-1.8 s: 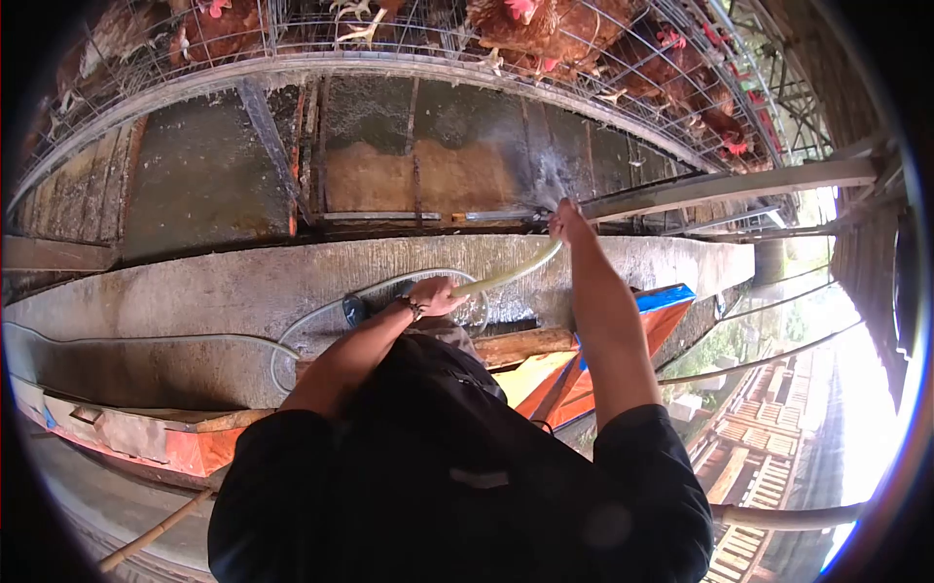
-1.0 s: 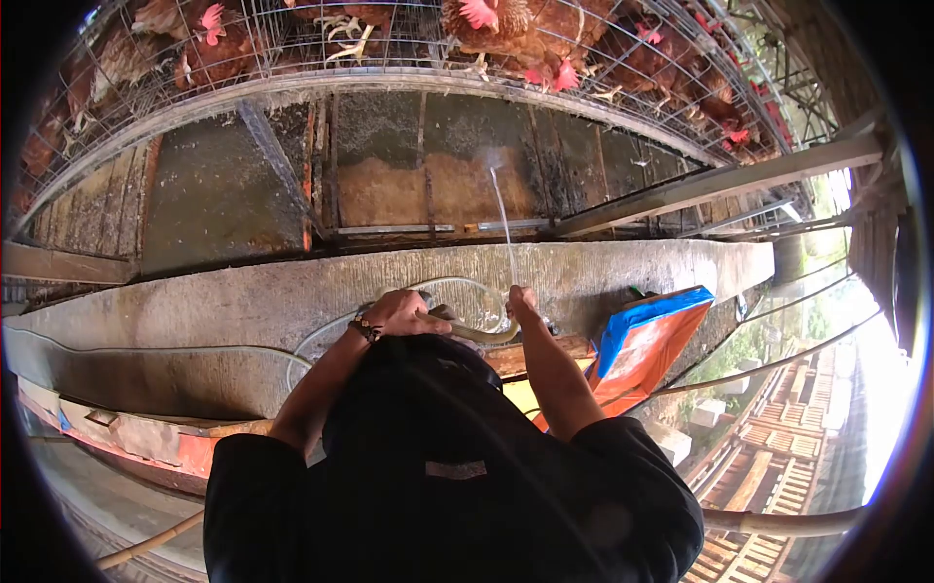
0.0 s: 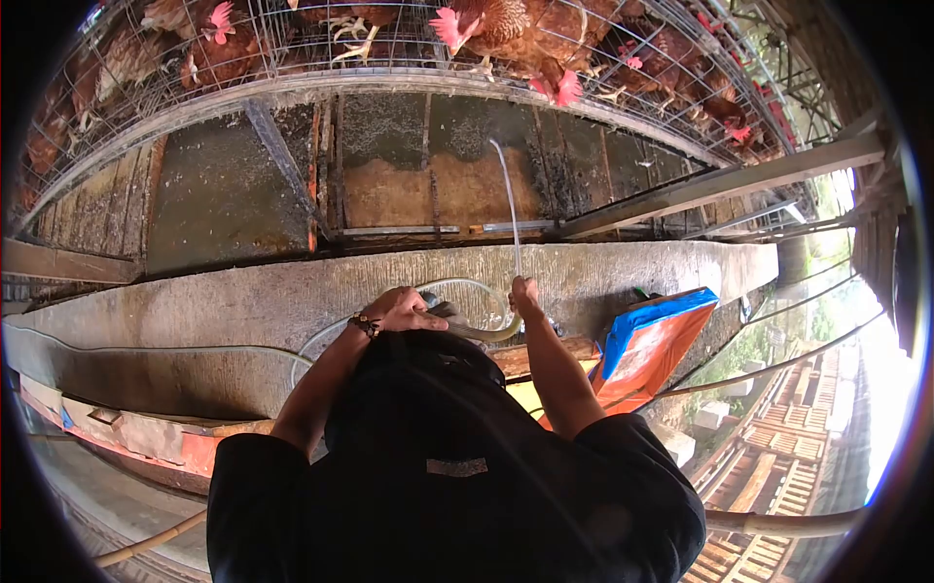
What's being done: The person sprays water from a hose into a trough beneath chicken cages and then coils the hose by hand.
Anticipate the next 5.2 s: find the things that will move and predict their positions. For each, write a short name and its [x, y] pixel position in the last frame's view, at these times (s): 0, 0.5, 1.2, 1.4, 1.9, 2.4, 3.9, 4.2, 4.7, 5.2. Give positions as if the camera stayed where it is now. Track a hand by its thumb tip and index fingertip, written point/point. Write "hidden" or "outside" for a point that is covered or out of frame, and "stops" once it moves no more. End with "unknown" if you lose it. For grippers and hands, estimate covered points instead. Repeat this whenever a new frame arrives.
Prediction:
left hand: [444, 327]/[403, 320] [440, 326]/[400, 317] [439, 320]/[408, 318] [438, 319]/[408, 317] [437, 317]/[405, 315] [436, 316]/[400, 313] [429, 315]/[395, 309] stops

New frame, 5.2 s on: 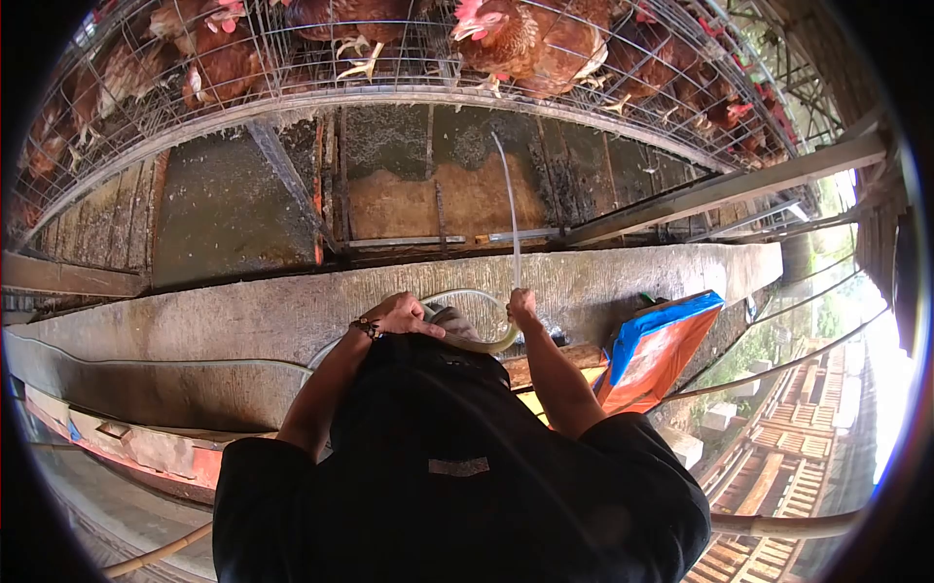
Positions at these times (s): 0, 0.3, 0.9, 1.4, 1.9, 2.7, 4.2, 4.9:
pale green water hose: [483, 347] [482, 346] [483, 343] [481, 341] [482, 341] [484, 318] [483, 335] [481, 331]
left hand: [438, 335]/[406, 329] [437, 334]/[405, 328] [437, 330]/[403, 322] [437, 329]/[403, 324] [438, 328]/[403, 322] [449, 318]/[419, 316] [447, 332]/[414, 327] [444, 327]/[414, 326]
right hand: [516, 291]/[509, 300] [517, 291]/[510, 301] [518, 288]/[512, 300] [517, 284]/[511, 294] [519, 285]/[514, 293] [527, 275]/[527, 270] [516, 281]/[521, 277] [520, 272]/[523, 269]

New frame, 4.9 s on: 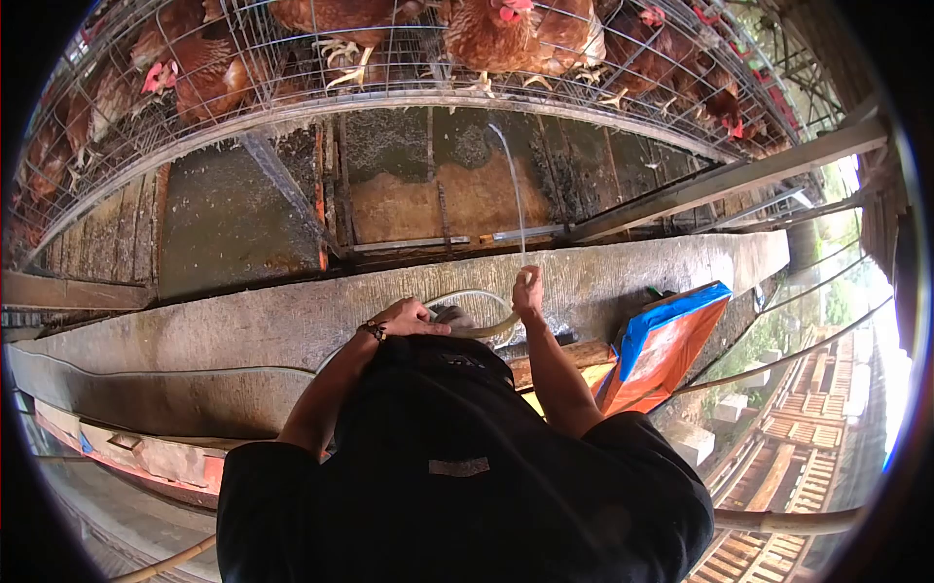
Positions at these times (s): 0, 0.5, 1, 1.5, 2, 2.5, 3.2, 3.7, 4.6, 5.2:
right hand: [522, 273]/[525, 269] [524, 285]/[526, 283] [521, 282]/[525, 280] [522, 277]/[527, 274] [522, 285]/[527, 282] [518, 288]/[528, 279] [518, 287]/[528, 274] [519, 289]/[529, 275] [518, 289]/[518, 289] [520, 282]/[523, 281]

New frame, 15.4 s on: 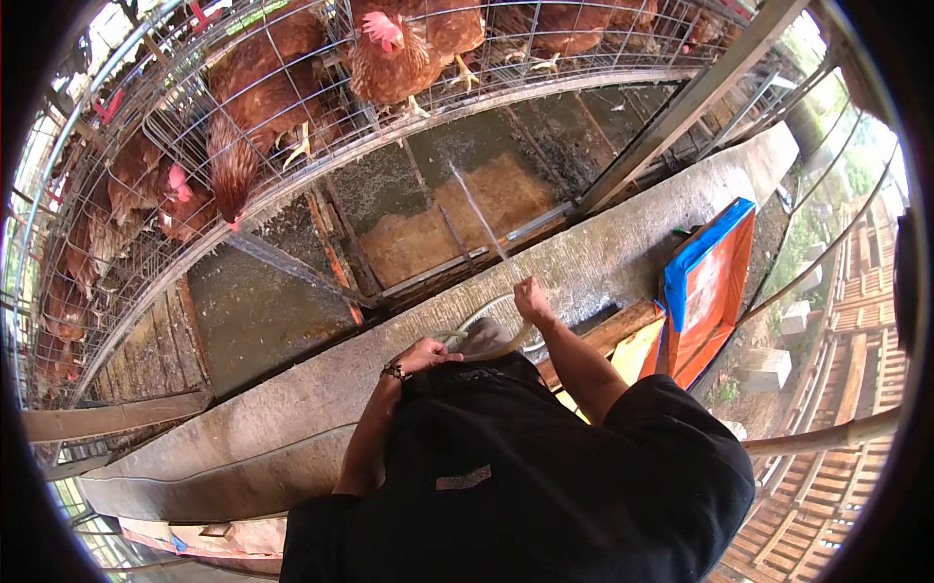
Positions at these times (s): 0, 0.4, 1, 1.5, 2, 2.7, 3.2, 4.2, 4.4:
pale green water hose: [502, 350] [503, 349] [519, 361] [571, 321] [591, 328] [556, 335] stops
left hand: [461, 359]/[440, 366] [462, 359]/[441, 366] [481, 365]/[461, 369] [560, 330]/[530, 356] [601, 315]/[570, 328] [511, 321]/[521, 309] [510, 320]/[517, 310] stops
right hand: [518, 285]/[523, 283] [514, 284]/[520, 281] [531, 292]/[534, 287] [560, 255]/[559, 266] [589, 274]/[589, 278] [586, 296]/[589, 304] [590, 291]/[592, 303] [589, 284]/[589, 294] [588, 285]/[589, 295]

